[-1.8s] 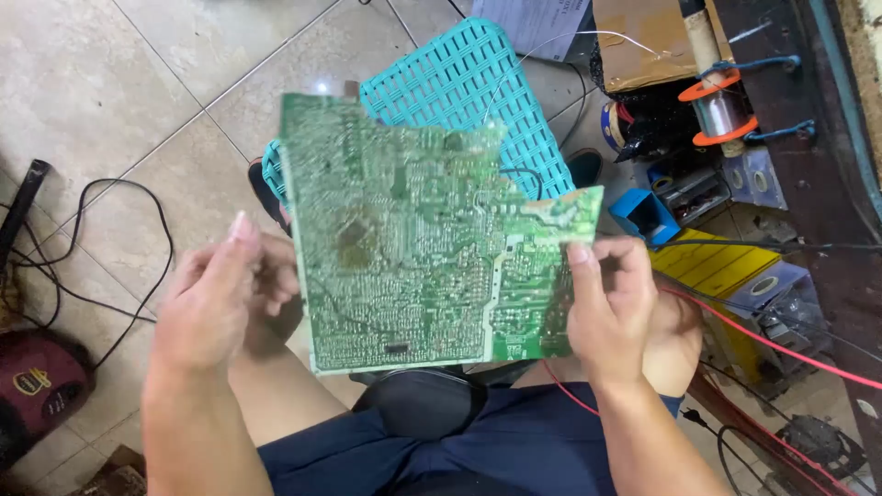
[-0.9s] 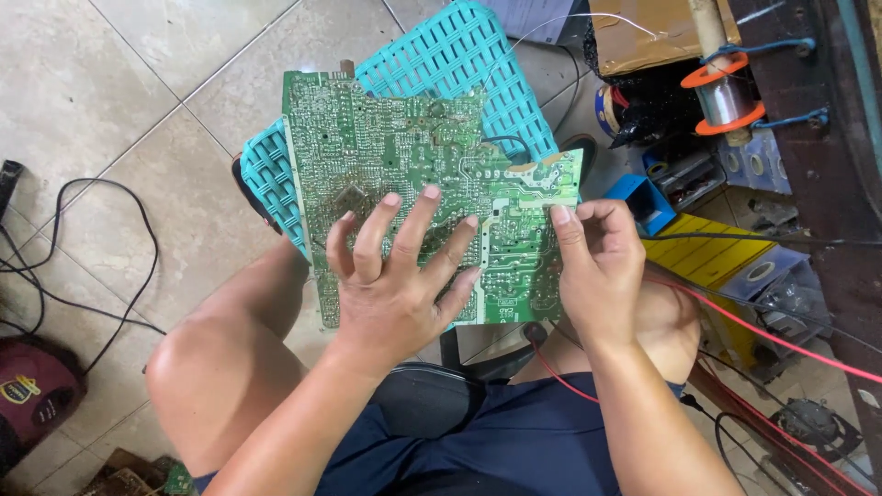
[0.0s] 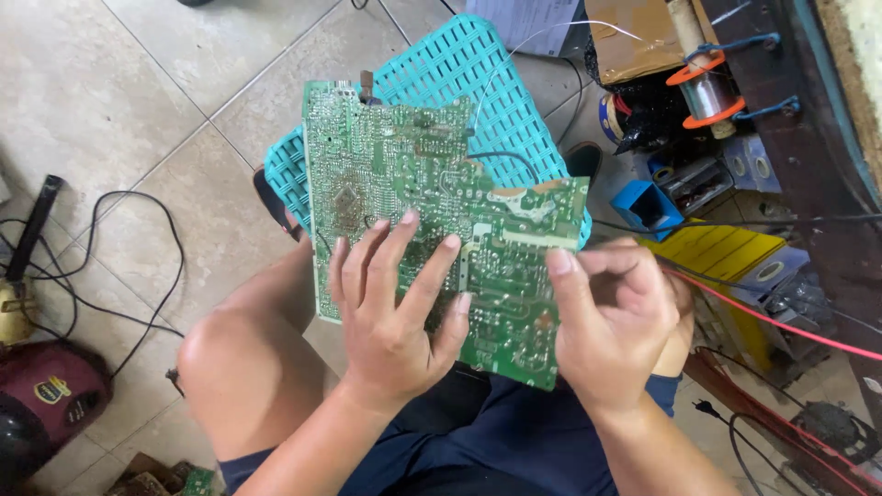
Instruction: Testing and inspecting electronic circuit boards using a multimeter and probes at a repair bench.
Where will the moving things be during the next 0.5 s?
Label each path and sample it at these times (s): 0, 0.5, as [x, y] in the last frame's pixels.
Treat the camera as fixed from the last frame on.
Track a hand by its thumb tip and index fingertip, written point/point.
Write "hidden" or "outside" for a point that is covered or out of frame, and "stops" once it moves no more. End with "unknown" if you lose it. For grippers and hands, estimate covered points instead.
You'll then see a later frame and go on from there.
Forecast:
broken circuit board, green and brown: [427, 234] [230, 354]
left hand: [461, 292]/[454, 240] [344, 454]/[345, 382]
right hand: [557, 259]/[578, 268] outside

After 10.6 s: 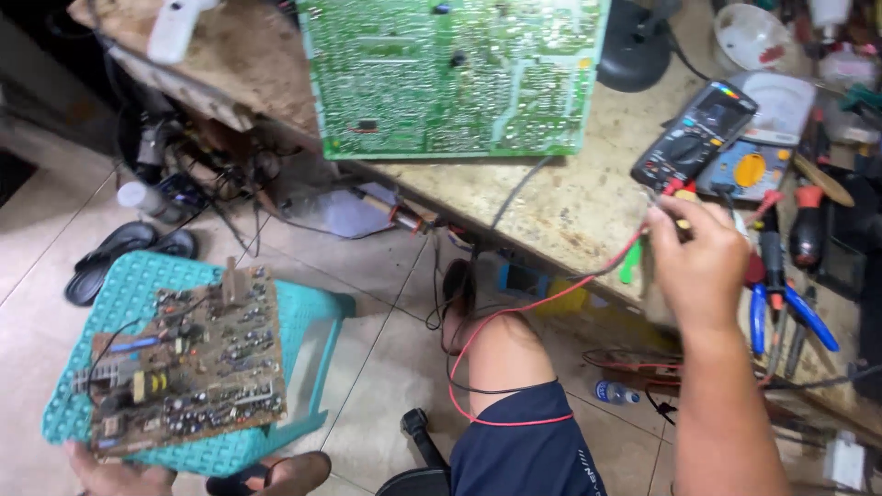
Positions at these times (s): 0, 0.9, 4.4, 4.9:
teal plastic stool: [186, 358] [141, 380] [226, 300] [226, 300]
left hand: [64, 440]/[94, 412] outside/[31, 431] [179, 422]/[165, 425] [464, 329]/[452, 300]
right hand: [654, 213]/[658, 200] [390, 280]/[374, 246] [488, 395]/[482, 354] [607, 401]/[619, 380]

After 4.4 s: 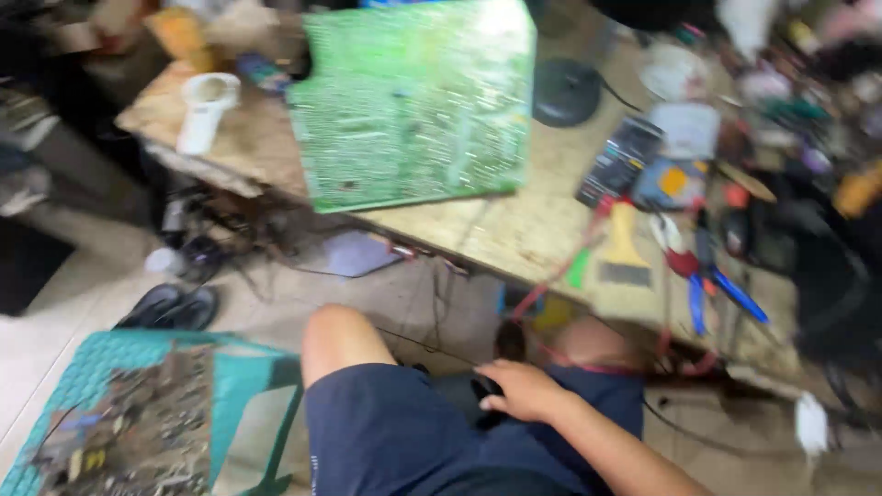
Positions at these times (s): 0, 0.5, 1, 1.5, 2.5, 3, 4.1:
black digital multimeter: [620, 163] [620, 163] [620, 163] [611, 173] [616, 136] stops
grey-blue analog multimeter: [678, 154] [678, 154] [678, 154] [678, 154] [678, 154] [678, 160] [709, 146]
blue-handled pliers: [714, 287] [714, 287] hidden hidden [719, 266] [718, 288] [718, 288]
left hand: [213, 453]/[201, 457] [446, 345]/[434, 322] [549, 368]/[530, 346] [640, 117]/[599, 137] [594, 295]/[588, 296] [546, 343]/[516, 336] [569, 338]/[572, 334]
right hand: [483, 407]/[475, 370] [575, 396]/[587, 376] [687, 280]/[687, 269] [667, 270]/[678, 264] [709, 291]/[718, 303] [646, 171]/[731, 105] [583, 289]/[588, 260]

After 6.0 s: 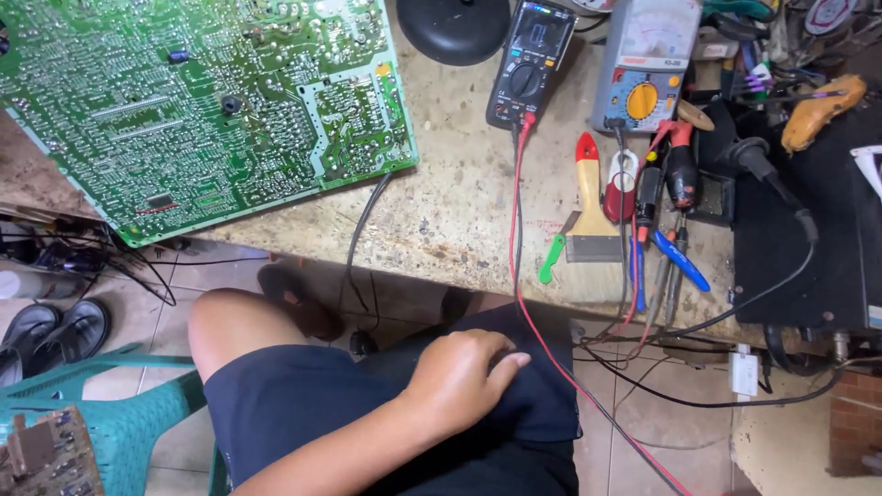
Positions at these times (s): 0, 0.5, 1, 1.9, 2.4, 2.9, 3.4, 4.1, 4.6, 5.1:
red multimeter probe: hidden [603, 198] [564, 233] [481, 292] [512, 272] [517, 303] [527, 288] [505, 285] [497, 278] [494, 276]
black multimeter probe: hidden [596, 215] [553, 241] [474, 309] [359, 241] [386, 235] [376, 256] [350, 255] [402, 279] [409, 275]
left hand: [522, 350]/[512, 350] [440, 250]/[422, 217] [461, 258]/[449, 223] [446, 283]/[453, 260] [397, 232]/[392, 224] [462, 254]/[425, 266] [437, 258]/[417, 273] [393, 243]/[385, 241] [432, 252]/[423, 249] [432, 247]/[430, 249]

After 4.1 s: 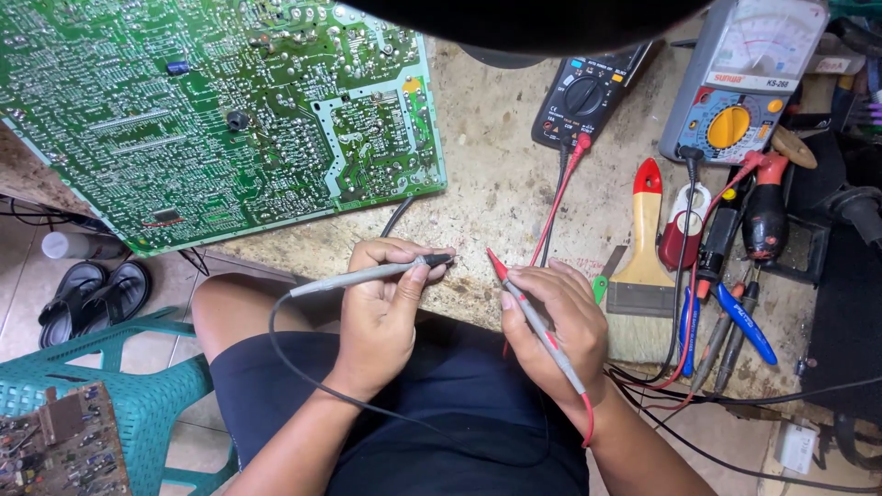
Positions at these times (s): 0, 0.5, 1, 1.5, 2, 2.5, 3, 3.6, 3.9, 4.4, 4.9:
black multimeter probe: [369, 274] [423, 307] [431, 306] stops
left hand: [417, 264]/[408, 260] [460, 279]/[450, 276] [459, 276]/[457, 278] stops

